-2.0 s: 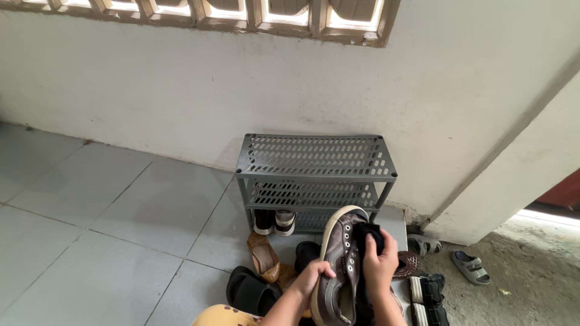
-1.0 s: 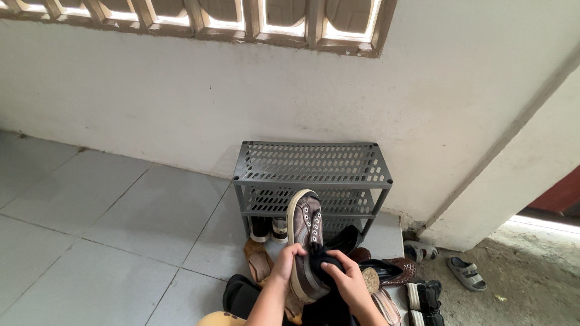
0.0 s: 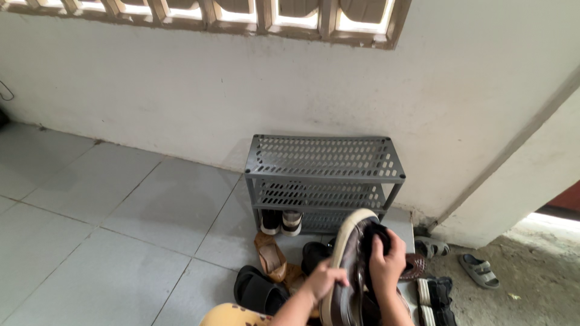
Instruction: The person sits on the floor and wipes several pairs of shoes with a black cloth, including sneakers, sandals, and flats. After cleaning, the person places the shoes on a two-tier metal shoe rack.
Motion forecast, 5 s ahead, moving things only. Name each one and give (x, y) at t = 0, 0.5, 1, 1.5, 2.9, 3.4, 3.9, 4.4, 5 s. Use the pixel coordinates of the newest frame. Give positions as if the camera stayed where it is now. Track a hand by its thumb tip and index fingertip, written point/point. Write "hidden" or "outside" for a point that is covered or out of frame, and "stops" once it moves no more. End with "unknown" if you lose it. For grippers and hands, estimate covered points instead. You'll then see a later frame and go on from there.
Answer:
brown laceless sneaker: (348, 267) (346, 276) (316, 234) (326, 235) (336, 252) (344, 239) (341, 240) (375, 261) (361, 246)
black cloth: (375, 243) (371, 244) (352, 256) (365, 247) (392, 234) (403, 226) (395, 232) (404, 224) (418, 241)
left hand: (344, 279)/(349, 273) (346, 293)/(353, 254) (316, 247)/(318, 231) (323, 249)/(312, 220) (305, 240)/(304, 225) (316, 246)/(310, 235) (309, 244)/(305, 236) (327, 256)/(322, 238) (322, 252)/(325, 245)
right hand: (378, 237)/(387, 230) (373, 234)/(380, 227) (356, 244)/(355, 230) (358, 246)/(362, 237) (383, 255)/(370, 241) (396, 246)/(391, 235) (396, 240)/(395, 231) (450, 249)/(419, 233) (408, 238)/(423, 242)

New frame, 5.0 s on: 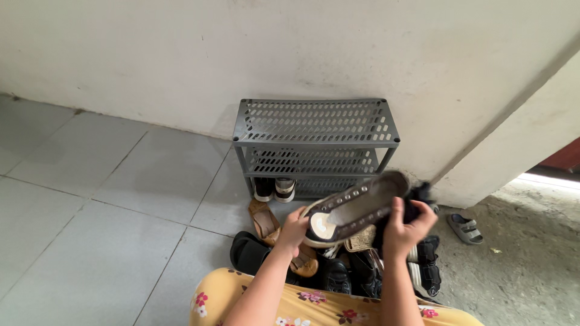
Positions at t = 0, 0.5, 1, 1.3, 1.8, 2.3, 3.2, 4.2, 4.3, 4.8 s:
brown laceless sneaker: (355, 210) (321, 204) (315, 123) stops
black cloth: (412, 204) (373, 239) (323, 184) (308, 163) (390, 214) (426, 210) (440, 182) (364, 217) (370, 220) (342, 212)
small brown buckled sandal: (361, 239) (361, 239) (361, 239) (361, 239) (361, 239) (366, 228) (367, 202) (338, 208) (334, 213) (338, 203)
left hand: (316, 217)/(319, 210) (279, 182)/(271, 171) (253, 181)/(253, 174) (241, 179)/(244, 173) (311, 208)/(313, 206) (352, 240)/(350, 226) (343, 200)/(363, 199) (331, 219)/(332, 209) (324, 214)/(330, 205) (321, 215)/(337, 214)
right hand: (402, 201)/(417, 204) (372, 214)/(373, 208) (344, 155)/(352, 156) (333, 139)/(337, 139) (395, 200)/(400, 185) (438, 203)/(450, 190) (479, 189)/(488, 173) (374, 200)/(371, 194) (386, 197)/(386, 192) (332, 225)/(334, 208)

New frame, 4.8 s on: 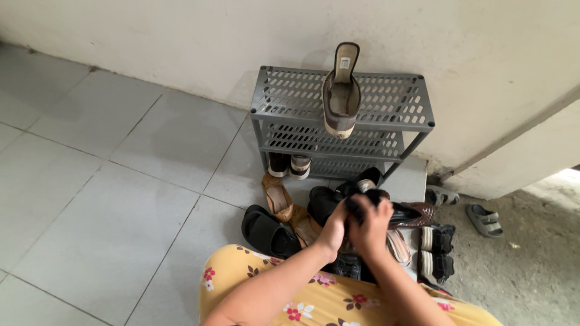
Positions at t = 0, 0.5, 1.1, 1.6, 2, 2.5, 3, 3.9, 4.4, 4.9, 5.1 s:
black cloth: (365, 203) (399, 206) (345, 224) (336, 226) (412, 206) (378, 199) (422, 214) (429, 192) (406, 206) (409, 209) (401, 202)
small brown buckled sandal: (361, 192) (309, 185) (317, 195) (311, 197) (325, 199) (379, 215) (413, 217) (382, 218) (401, 221) (396, 202) (372, 198)
left hand: (341, 203)/(358, 202) (297, 176)/(320, 177) (310, 196)/(321, 195) (310, 195)/(333, 192) (319, 183)/(333, 185) (362, 220)/(369, 220) (324, 189)/(318, 177) (346, 229)/(354, 214) (371, 230)/(364, 200) (347, 206)/(347, 184) (347, 210)/(348, 199)
right hand: (353, 214)/(357, 197) (414, 188)/(418, 185) (334, 234)/(335, 218) (337, 244)/(330, 232) (449, 194)/(454, 186) (365, 207)/(377, 193) (439, 196)/(441, 193) (431, 181)/(444, 177) (402, 209)/(415, 186) (427, 198)/(444, 182) (381, 220)/(384, 196)

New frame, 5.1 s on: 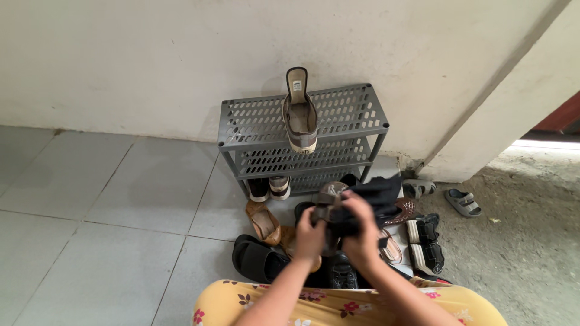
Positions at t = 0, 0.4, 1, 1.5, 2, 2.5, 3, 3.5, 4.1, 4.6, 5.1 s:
black cloth: (367, 203) (389, 195) (345, 216) (381, 197) (375, 194) (355, 212) (389, 192) (362, 206) (373, 194) (350, 199) (386, 181)
small brown buckled sandal: (328, 206) (349, 219) (344, 200) (336, 211) (348, 230) (321, 197) (328, 209) (346, 236) (316, 201) (336, 227) (329, 210)
left hand: (324, 220)/(323, 209) (340, 231)/(335, 213) (335, 227)/(331, 203) (334, 231)/(326, 204) (342, 256)/(341, 222) (326, 230)/(315, 199) (326, 235)/(322, 199) (342, 249)/(347, 216) (316, 227)/(312, 190) (334, 248)/(339, 209) (328, 235)/(328, 200)
right hand: (354, 223)/(350, 201) (391, 189)/(391, 181) (356, 221)/(355, 202) (377, 203)/(382, 191) (381, 191)/(381, 184) (366, 209)/(367, 204) (415, 179)/(412, 171) (367, 199)/(368, 189) (374, 199)/(375, 183) (356, 202)/(353, 185) (391, 188)/(386, 178)

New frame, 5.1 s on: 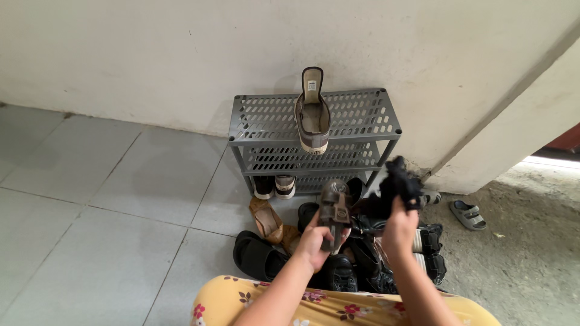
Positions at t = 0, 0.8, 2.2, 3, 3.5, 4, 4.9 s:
black cloth: (393, 188) (379, 209) (335, 214) (386, 208) (344, 207) (380, 203) (357, 206)
small brown buckled sandal: (333, 213) (346, 220) hidden (351, 223) (350, 223) (350, 222) (341, 233)
left hand: (330, 238)/(332, 203) (339, 249)/(341, 210) (334, 231)/(340, 217) (331, 251)/(346, 216) (335, 230)/(341, 219) (332, 246)/(347, 220) (337, 254)/(348, 217)
right hand: (398, 196)/(393, 186) (392, 201)/(386, 196) (339, 227)/(329, 204) (395, 197)/(389, 197) (337, 220)/(331, 193) (394, 192)/(391, 190) (364, 205)/(360, 190)

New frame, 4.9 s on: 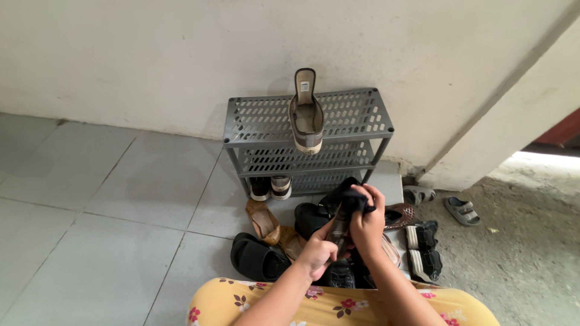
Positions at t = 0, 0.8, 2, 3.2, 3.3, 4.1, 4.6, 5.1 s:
brown laceless sneaker: (306, 120) (306, 120) (306, 120) (306, 120) (306, 120) (306, 120) (309, 114) (322, 109)
black cloth: (353, 203) (312, 223) (315, 247) (333, 240) (338, 241) (415, 205) (401, 203) (382, 212)
small brown buckled sandal: (339, 231) (313, 188) (316, 121) (311, 113) stops
left hand: (336, 252)/(346, 215) (298, 200)/(317, 198) (272, 183)/(286, 171) (263, 179)/(271, 172) (267, 181)/(275, 175) (310, 127)/(303, 105) (309, 126)/(304, 117) (321, 204)/(312, 195)
right hand: (361, 203)/(357, 188) (329, 238)/(323, 216) (316, 121)/(316, 112) (347, 229)/(348, 221) (355, 223)/(354, 216) (436, 201)/(435, 190) (424, 202)/(422, 185) (410, 207)/(393, 192)

